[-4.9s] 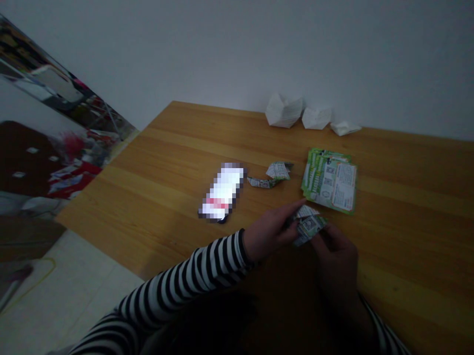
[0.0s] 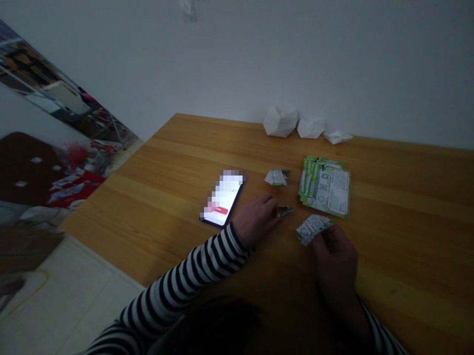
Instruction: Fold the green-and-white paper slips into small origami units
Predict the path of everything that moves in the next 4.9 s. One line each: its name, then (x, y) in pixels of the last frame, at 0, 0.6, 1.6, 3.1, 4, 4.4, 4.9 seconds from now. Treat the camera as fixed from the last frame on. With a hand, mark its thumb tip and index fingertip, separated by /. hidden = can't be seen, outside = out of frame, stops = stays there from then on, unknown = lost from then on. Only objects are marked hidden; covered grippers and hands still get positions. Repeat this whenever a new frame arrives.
folded green-and-white paper unit: (283, 211) (297, 218) (302, 214) (317, 225) (314, 227) (311, 227) (309, 228)
folded green-and-white paper unit: (276, 177) (276, 177) (276, 177) (276, 177) (285, 197) (289, 214) (291, 220)
left hand: (282, 218)/(278, 214) (298, 227)/(305, 219) (299, 232)/(305, 201) (311, 251)/(321, 216) (294, 210)/(292, 185) (297, 241)/(291, 206) (300, 245)/(296, 209)
right hand: (310, 232)/(311, 224) (305, 234)/(306, 226) (308, 233)/(309, 229) (310, 236)/(314, 236) (314, 230)/(314, 233) (310, 231)/(310, 231) (307, 236)/(307, 232)

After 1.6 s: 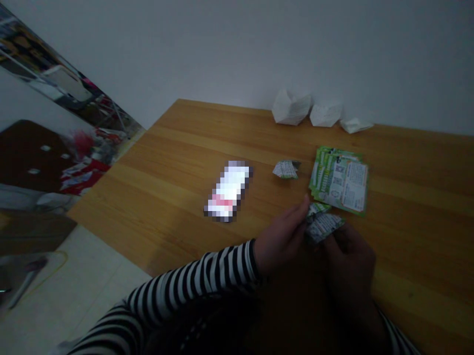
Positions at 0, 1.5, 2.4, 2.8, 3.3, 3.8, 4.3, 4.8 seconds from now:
folded green-and-white paper unit: (324, 228) (332, 228) (325, 228) (322, 229) (322, 230) (311, 233) (288, 209) (279, 187)
folded green-and-white paper unit: (315, 211) (331, 223) (327, 224) (323, 224) (321, 225) (310, 228) (286, 200) (282, 181)
folded green-and-white paper unit: (286, 170) (286, 170) (294, 191) (299, 210) (302, 216) (307, 224) (283, 194) (280, 180)
left hand: (310, 229)/(319, 196) (324, 251)/(337, 213) (304, 205)/(303, 178) (308, 239)/(302, 200) (312, 243)/(308, 204) (312, 250)/(310, 213) (294, 208)/(286, 182) (288, 192)/(282, 169)
right hand: (319, 230)/(320, 225) (322, 233)/(325, 233) (326, 227)/(326, 231) (321, 228)/(321, 227) (318, 233)/(317, 229) (310, 237)/(309, 239) (327, 226)/(319, 213) (346, 215)/(350, 203)

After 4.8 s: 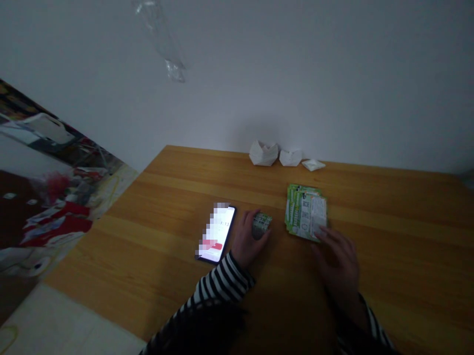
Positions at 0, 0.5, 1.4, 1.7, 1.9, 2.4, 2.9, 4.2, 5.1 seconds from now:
green-and-white paper slip: (308, 214) (309, 213) (305, 228) (295, 242) (296, 246) (295, 254) (297, 247) stops
left hand: (269, 230)/(261, 211) (279, 227)/(274, 207) (284, 239)/(286, 221) (290, 246)/(284, 219) (290, 248)/(281, 218) (289, 246)/(293, 238) (280, 235)/(295, 241) (286, 240)/(294, 241) (284, 240)/(292, 241)
right hand: (314, 247)/(316, 236) (305, 240)/(303, 228) (306, 253)/(304, 254) (297, 273)/(293, 270) (312, 274)/(302, 263) (310, 271)/(303, 266) (309, 250)/(310, 256) (308, 248)/(313, 262) (306, 255)/(303, 247)

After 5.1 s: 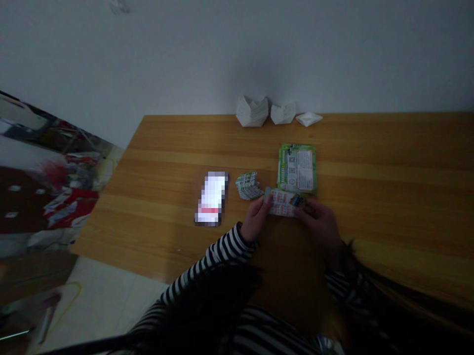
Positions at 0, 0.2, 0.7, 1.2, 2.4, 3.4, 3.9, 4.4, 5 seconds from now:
left hand: (272, 199)/(282, 199) (271, 198)/(280, 200) (284, 210)/(283, 200) (276, 200)/(282, 200) (283, 217)/(293, 213) (279, 204)/(269, 210) (278, 203)/(273, 208) (277, 203)/(267, 204) (280, 209)/(271, 205)
right hand: (294, 210)/(292, 204) (289, 212)/(288, 206) (290, 210)/(293, 203) (305, 214)/(315, 185) (299, 216)/(297, 214) (291, 209)/(294, 215) (293, 208)/(295, 216) (293, 206)/(294, 212) (295, 205)/(298, 214)

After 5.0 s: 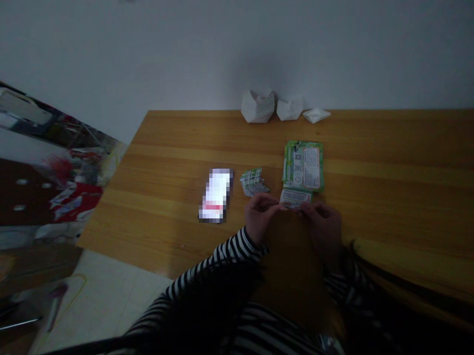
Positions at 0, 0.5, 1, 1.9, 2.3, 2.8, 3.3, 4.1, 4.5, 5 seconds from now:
green-and-white paper slip: (295, 199) (294, 198) (293, 198) (296, 199) (297, 199) (300, 208) (300, 207) (298, 202) (283, 207) (286, 217)
left hand: (286, 207)/(276, 203) (283, 202)/(276, 205) (282, 200)/(264, 194) (283, 202)/(283, 195) (285, 203)/(285, 196) (289, 206)/(290, 212) (289, 208)/(285, 220) (286, 202)/(286, 207) (276, 195)/(278, 205) (286, 203)/(287, 211)
right hand: (302, 203)/(304, 212) (301, 204)/(302, 213) (299, 204)/(301, 212) (300, 203)/(308, 207) (301, 204)/(308, 190) (296, 207)/(297, 202) (289, 211)/(297, 190) (295, 213)/(298, 190) (305, 207)/(295, 193) (300, 218)/(291, 203)

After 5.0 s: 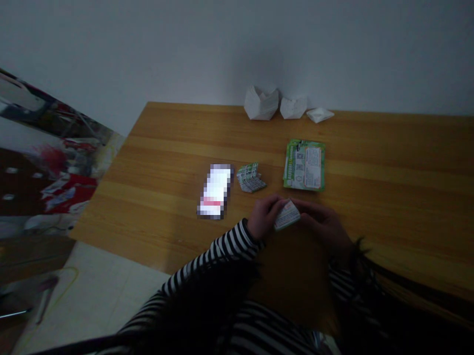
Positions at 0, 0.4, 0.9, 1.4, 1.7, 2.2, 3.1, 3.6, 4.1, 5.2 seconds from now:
green-and-white paper slip: (287, 215) (287, 215) (285, 210) (284, 218) (284, 223) (286, 210) (287, 223) (292, 220) (289, 206) (283, 208)
left hand: (287, 202)/(287, 210) (290, 205)/(293, 206) (288, 202)/(290, 204) (292, 207)/(290, 210) (291, 206)/(288, 212) (287, 200)/(289, 207) (292, 216)/(294, 212) (296, 217)/(291, 217) (291, 206)/(285, 210) (282, 200)/(275, 204)
right hand: (301, 217)/(292, 202) (298, 221)/(292, 200) (292, 219)/(290, 198) (292, 215)/(293, 194) (293, 218)/(295, 194) (297, 217)/(293, 195) (294, 220)/(292, 212) (299, 215)/(299, 216) (299, 210)/(300, 209) (294, 207)/(293, 205)

